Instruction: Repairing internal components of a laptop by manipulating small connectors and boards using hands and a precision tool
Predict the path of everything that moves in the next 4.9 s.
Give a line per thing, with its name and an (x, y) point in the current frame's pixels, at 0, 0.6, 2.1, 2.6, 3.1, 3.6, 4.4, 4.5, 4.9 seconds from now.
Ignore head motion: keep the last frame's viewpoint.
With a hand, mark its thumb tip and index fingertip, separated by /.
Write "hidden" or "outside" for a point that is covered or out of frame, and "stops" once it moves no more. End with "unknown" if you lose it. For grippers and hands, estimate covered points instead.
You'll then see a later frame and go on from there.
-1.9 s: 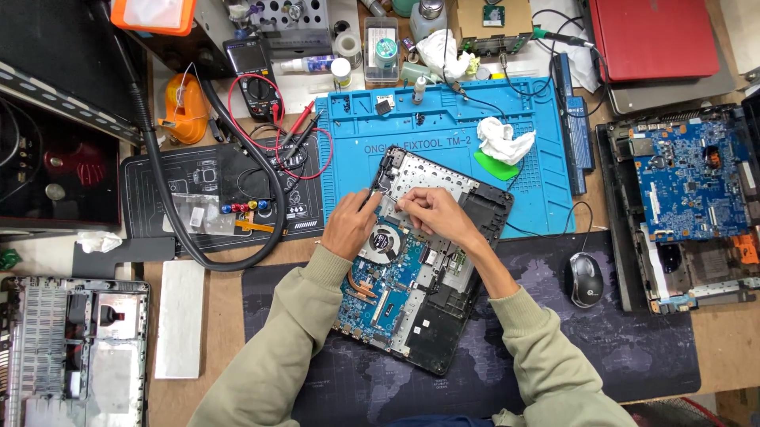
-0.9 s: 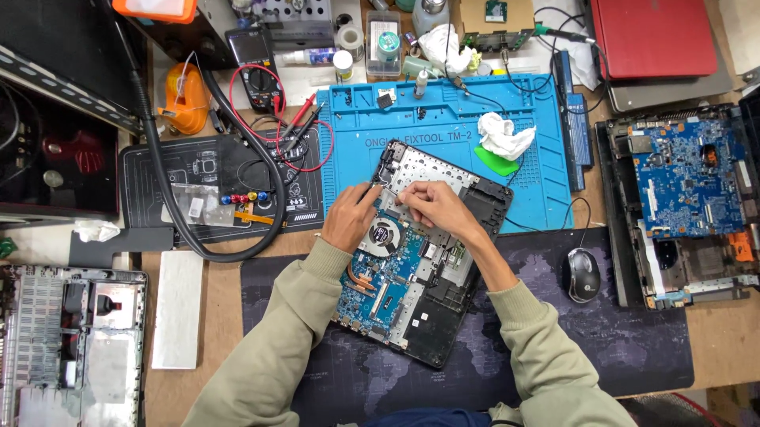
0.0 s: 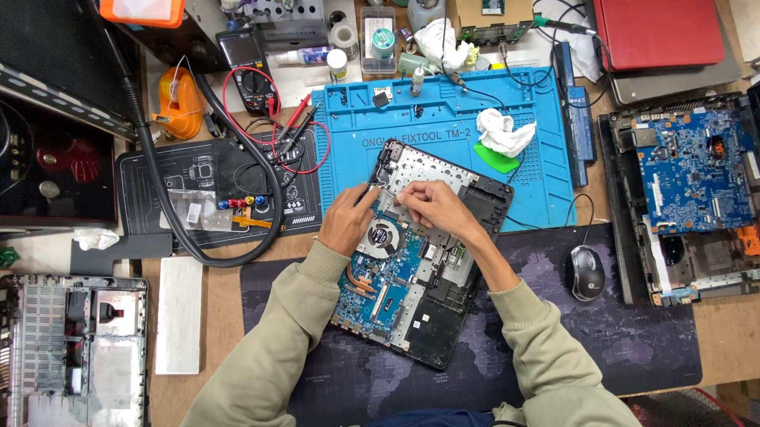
left hand: (367, 204)/(379, 192) (367, 204)/(380, 191) (364, 200)/(365, 185) (364, 200)/(367, 186) (364, 200)/(370, 188) (363, 201)/(373, 189) stops

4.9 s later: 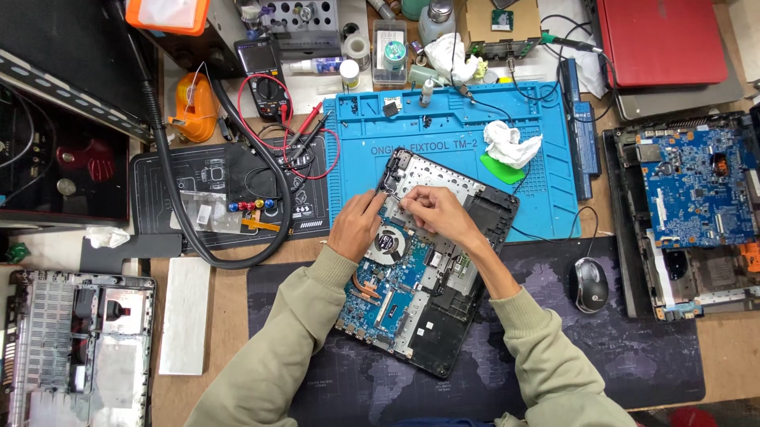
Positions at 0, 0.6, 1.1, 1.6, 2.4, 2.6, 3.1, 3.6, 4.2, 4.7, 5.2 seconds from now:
thin metal precision tool: (395, 198) (396, 198) (397, 198) (397, 199) (398, 200) (405, 204) (403, 197) (398, 196) (399, 184) stops
right hand: (405, 206)/(403, 210) (406, 205)/(403, 210) (406, 205)/(402, 210) (405, 204)/(402, 210) (406, 205)/(403, 211) (415, 210)/(411, 215) (409, 201)/(404, 205) (408, 200)/(404, 206) (410, 180)/(407, 182) stops

